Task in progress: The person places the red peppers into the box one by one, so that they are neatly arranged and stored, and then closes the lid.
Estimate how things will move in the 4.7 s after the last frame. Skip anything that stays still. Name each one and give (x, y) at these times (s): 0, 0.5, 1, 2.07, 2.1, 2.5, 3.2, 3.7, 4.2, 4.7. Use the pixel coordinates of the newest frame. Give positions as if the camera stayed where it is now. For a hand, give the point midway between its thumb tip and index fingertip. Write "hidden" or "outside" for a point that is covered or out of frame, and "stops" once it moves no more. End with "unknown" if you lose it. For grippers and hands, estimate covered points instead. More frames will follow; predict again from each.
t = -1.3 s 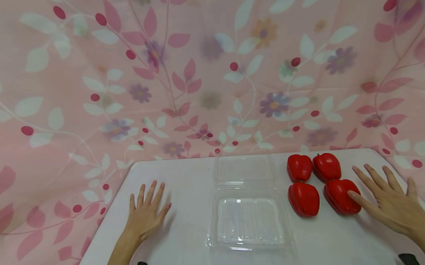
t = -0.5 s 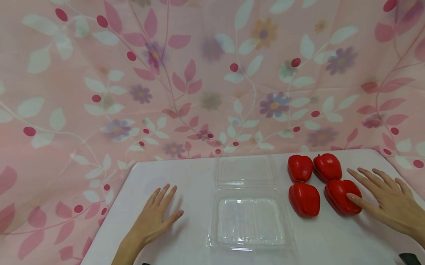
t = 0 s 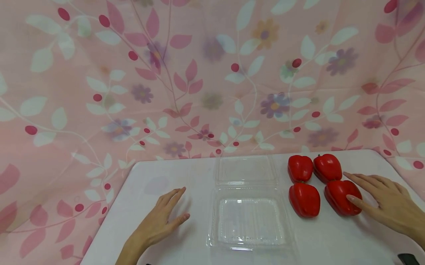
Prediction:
left hand: (185, 203) (192, 207) (199, 209) (206, 212) (206, 212) unknown
right hand: (347, 189) (347, 195) (346, 195) (348, 197) stops

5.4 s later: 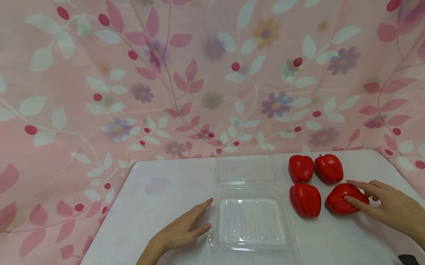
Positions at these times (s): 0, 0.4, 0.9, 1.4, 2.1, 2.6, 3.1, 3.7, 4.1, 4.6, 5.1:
red bell pepper: (347, 199) (347, 199) (346, 199) (347, 200) (346, 200) (346, 201) (349, 199) (344, 197) (337, 196) (321, 196) (304, 198)
right hand: (352, 196) (352, 196) (352, 199) (353, 199) (351, 201) (351, 202) (354, 199) (349, 197) (343, 197) (326, 195) (309, 198)

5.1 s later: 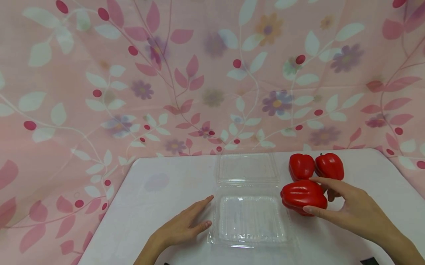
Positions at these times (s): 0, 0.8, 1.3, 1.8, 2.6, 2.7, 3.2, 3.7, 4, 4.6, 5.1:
red bell pepper: (304, 197) (279, 203) (267, 208) (256, 214) (245, 219) (244, 219) (241, 222) (238, 223) (236, 224) stops
right hand: (309, 197) (283, 202) (269, 209) (257, 215) (245, 222) (244, 222) (242, 224) (238, 227) (236, 227) (236, 228) (241, 225)

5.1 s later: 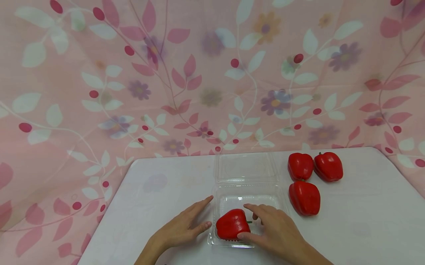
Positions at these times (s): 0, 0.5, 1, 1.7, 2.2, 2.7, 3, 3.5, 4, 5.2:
right hand: (240, 225) (252, 218) (263, 209) (281, 201) (293, 198) (300, 195) (303, 195) (306, 195) (305, 196) (309, 197)

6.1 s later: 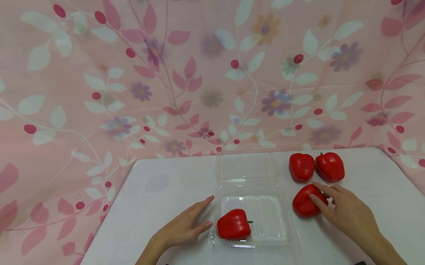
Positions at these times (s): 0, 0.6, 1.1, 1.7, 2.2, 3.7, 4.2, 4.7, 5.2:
red bell pepper: (309, 200) (309, 201) (310, 202) (310, 201) (309, 202) (317, 195) (314, 192) (303, 191) (292, 196)
right hand: (315, 196) (316, 199) (315, 198) (313, 204) (314, 205) (322, 200) (320, 196) (308, 195) (297, 198)

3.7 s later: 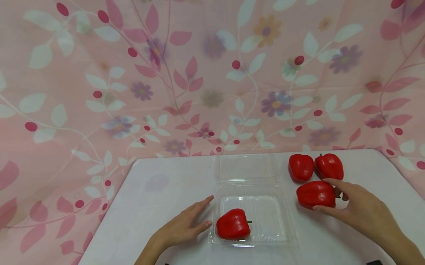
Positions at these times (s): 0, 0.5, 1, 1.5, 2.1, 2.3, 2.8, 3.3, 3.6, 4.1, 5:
red bell pepper: (316, 195) (313, 192) (303, 192) (292, 196) (280, 203) (277, 205) (270, 211) (268, 216) (268, 217) (269, 219) (268, 222)
right hand: (321, 201) (319, 196) (308, 195) (296, 198) (283, 205) (280, 206) (273, 213) (271, 219) (271, 219) (270, 222) (269, 224)

